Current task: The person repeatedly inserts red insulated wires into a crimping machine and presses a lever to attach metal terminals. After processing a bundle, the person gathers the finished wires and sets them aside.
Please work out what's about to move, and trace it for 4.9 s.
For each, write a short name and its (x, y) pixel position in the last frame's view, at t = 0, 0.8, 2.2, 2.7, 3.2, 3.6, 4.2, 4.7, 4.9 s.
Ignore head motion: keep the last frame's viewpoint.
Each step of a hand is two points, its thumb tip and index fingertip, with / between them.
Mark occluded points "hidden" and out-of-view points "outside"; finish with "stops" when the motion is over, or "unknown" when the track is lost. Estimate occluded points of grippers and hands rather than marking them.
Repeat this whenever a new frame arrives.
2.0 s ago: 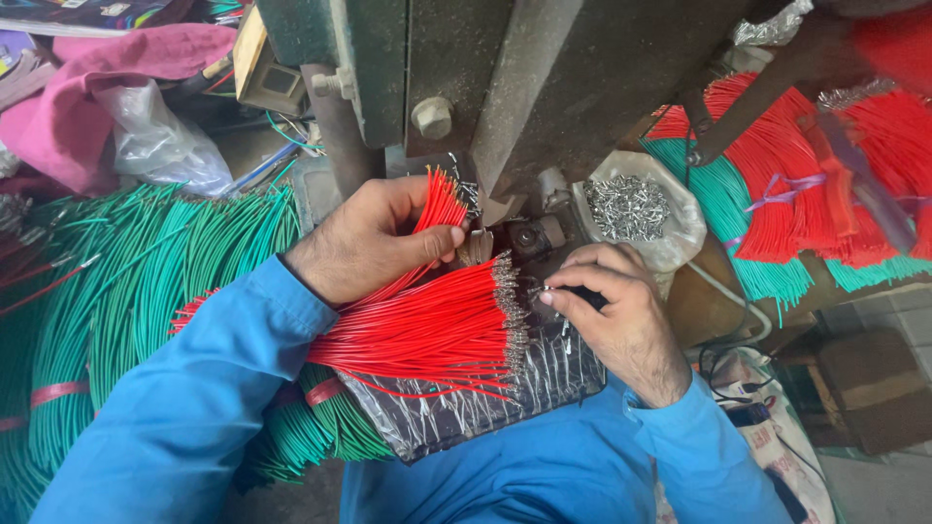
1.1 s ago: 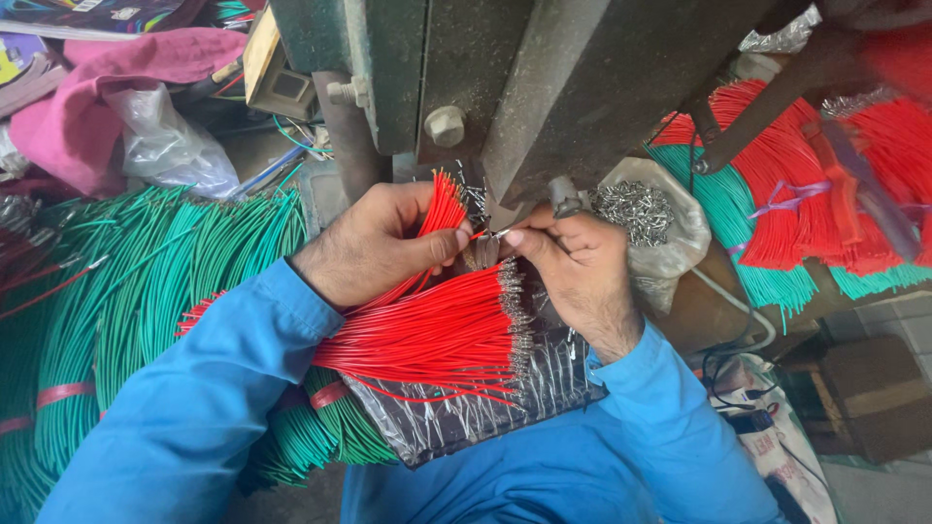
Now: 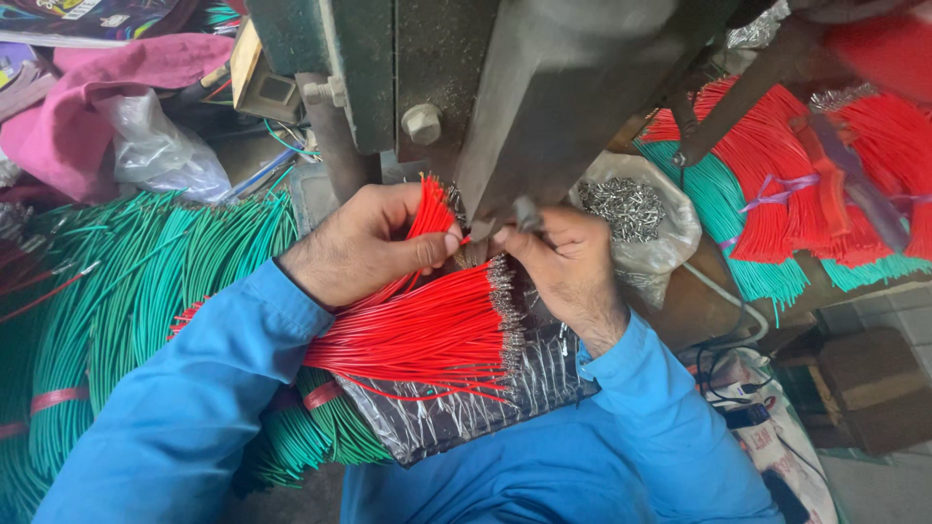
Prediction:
left hand: (456, 247)/(459, 249) (454, 238)/(457, 244) (443, 252)/(459, 237) (441, 254)/(454, 243) (457, 253)/(461, 246) (451, 245)/(461, 240) (455, 242)/(457, 247) (464, 259)/(457, 247) (461, 266)/(457, 244)
right hand: (501, 233)/(500, 227) (499, 238)/(493, 230) (504, 234)/(500, 227) (499, 238)/(502, 238) (547, 301)/(538, 285) (539, 245)/(532, 233) (500, 237)/(501, 235) (574, 291)/(570, 276) (558, 299)/(561, 282)

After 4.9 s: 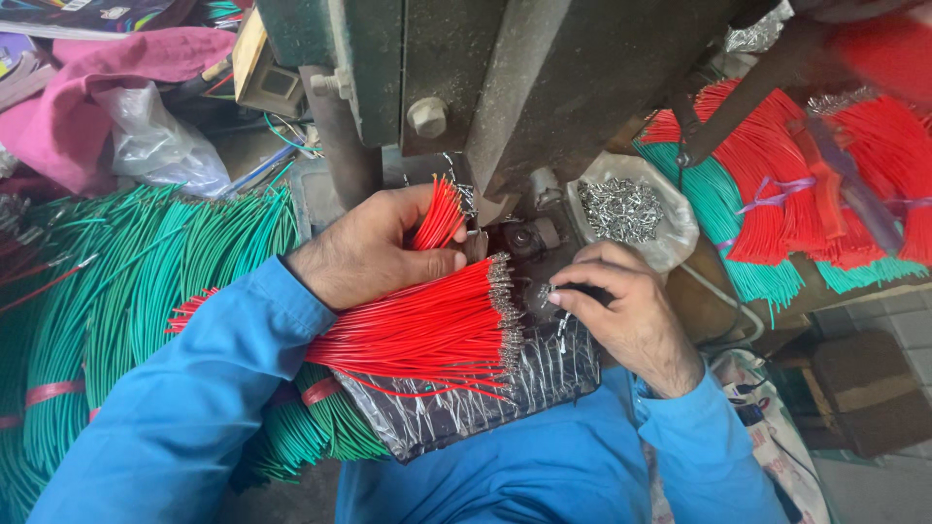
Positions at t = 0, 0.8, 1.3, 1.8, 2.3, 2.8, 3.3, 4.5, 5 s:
small metal terminal: (548, 293) (483, 232) (495, 252) hidden hidden hidden hidden hidden hidden
left hand: (460, 264)/(457, 242) (459, 236)/(464, 241) (461, 252)/(459, 248) (455, 239)/(461, 238) (460, 240)/(460, 245) (461, 239)/(460, 246) (464, 266)/(462, 258) (454, 237)/(455, 244) (459, 250)/(466, 242)
right hand: (557, 298)/(559, 282) (500, 237)/(494, 229) (514, 258)/(506, 243) (541, 298)/(539, 286) (513, 238)/(506, 226) (496, 236)/(495, 230) (500, 230)/(503, 225) (498, 235)/(504, 239) (549, 308)/(542, 294)

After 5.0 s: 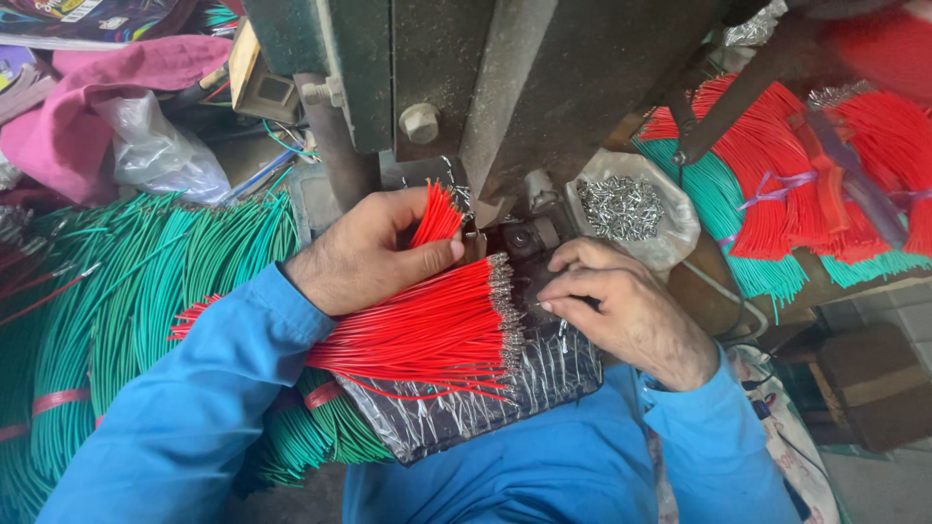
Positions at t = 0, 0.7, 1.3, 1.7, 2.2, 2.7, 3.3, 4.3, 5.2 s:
bundle of red wires: (437, 221) (450, 265) (436, 234) (434, 228) stops
left hand: (458, 251)/(466, 243) (457, 295)/(442, 271) (453, 264)/(459, 255) (451, 260)/(459, 251) (452, 261)/(460, 249) (451, 262)/(464, 250) (451, 260)/(462, 248) (450, 254)/(455, 251) (451, 248)/(460, 245)
right hand: (550, 307)/(543, 294) (501, 300)/(493, 285) (580, 514)/(561, 501) outside outside outside unknown

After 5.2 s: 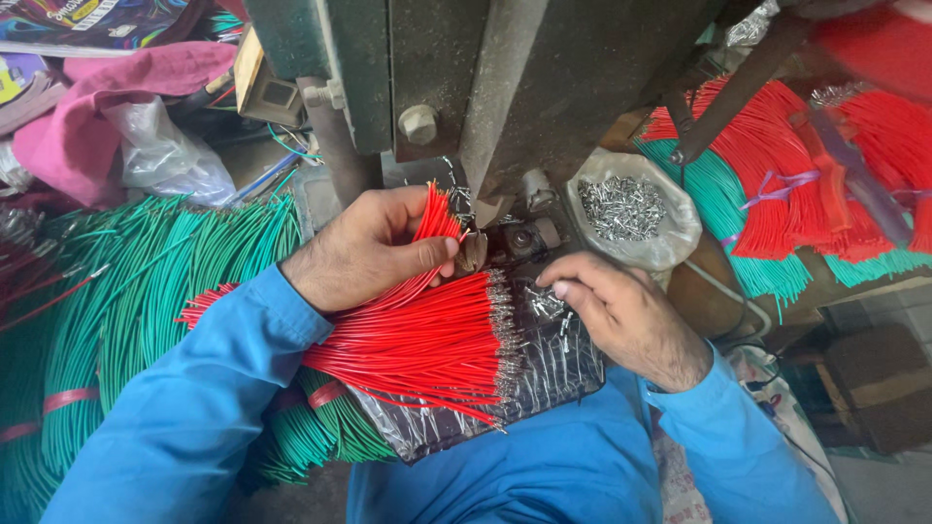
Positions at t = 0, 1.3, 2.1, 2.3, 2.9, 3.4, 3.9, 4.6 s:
left hand: (452, 248)/(461, 245) (453, 248)/(466, 241) (454, 240)/(462, 245) (456, 245)/(463, 244) (459, 269)/(469, 240) (457, 250)/(469, 238) stops
right hand: (559, 287)/(548, 278) (502, 234)/(498, 228) (496, 235)/(493, 232) (502, 244)/(494, 233) (540, 280)/(539, 269) (506, 237)/(503, 226) (498, 236)/(495, 231) (545, 295)/(550, 280)

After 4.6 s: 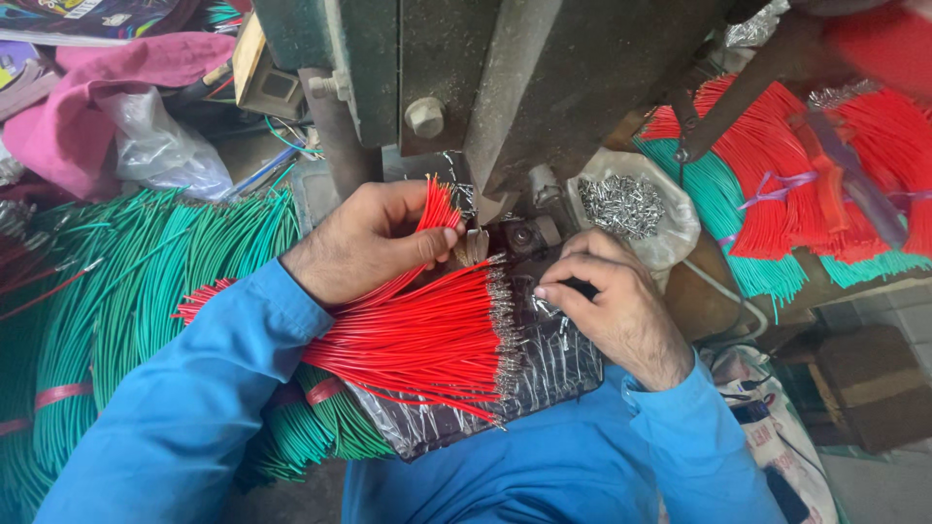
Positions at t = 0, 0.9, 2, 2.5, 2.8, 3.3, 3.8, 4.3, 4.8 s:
left hand: (454, 240)/(464, 236) (455, 237)/(460, 242) (458, 252)/(463, 245) (459, 257)/(468, 239) (455, 248)/(466, 236) (454, 251)/(469, 233) (453, 241)/(466, 236) (450, 241)/(457, 240) (462, 262)/(467, 236)
right hand: (544, 293)/(549, 278) (499, 232)/(495, 226) (557, 271)/(552, 263) (520, 240)/(509, 226) (506, 234)/(501, 224) (496, 233)/(494, 226) (495, 232)/(493, 225) (497, 233)/(495, 229) (542, 268)/(535, 253)

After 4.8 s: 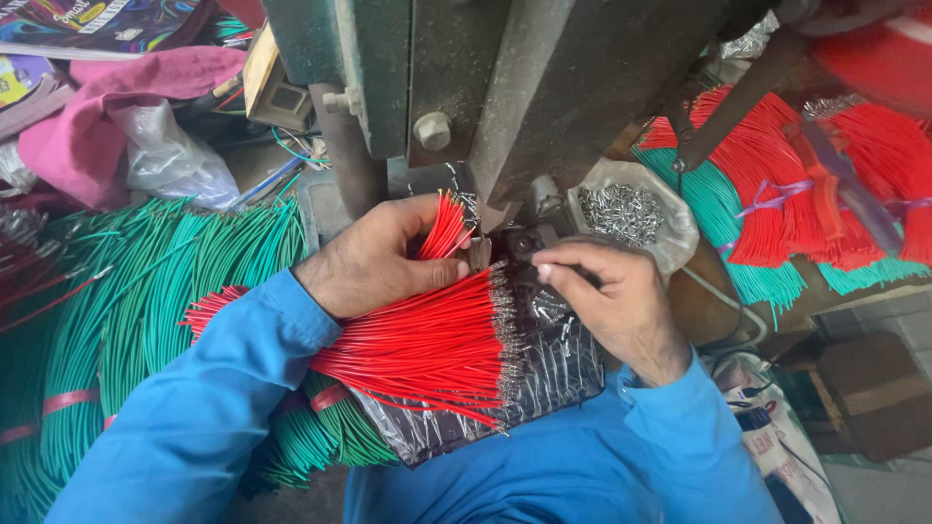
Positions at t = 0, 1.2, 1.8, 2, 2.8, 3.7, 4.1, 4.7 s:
small metal terminal: hidden (484, 237) (493, 254) hidden hidden hidden hidden hidden
left hand: (464, 271)/(470, 244) (457, 243)/(469, 242) (462, 260)/(465, 250) (454, 249)/(464, 244) (463, 244)/(468, 247) (462, 264)/(459, 249) (455, 255)/(464, 243) (459, 245)/(464, 247)
right hand: (543, 276)/(537, 261) (500, 241)/(497, 234) (526, 261)/(516, 248) (545, 286)/(541, 273) (498, 239)/(494, 238) (536, 301)/(530, 284) (537, 279)/(536, 270) (499, 243)/(495, 235)

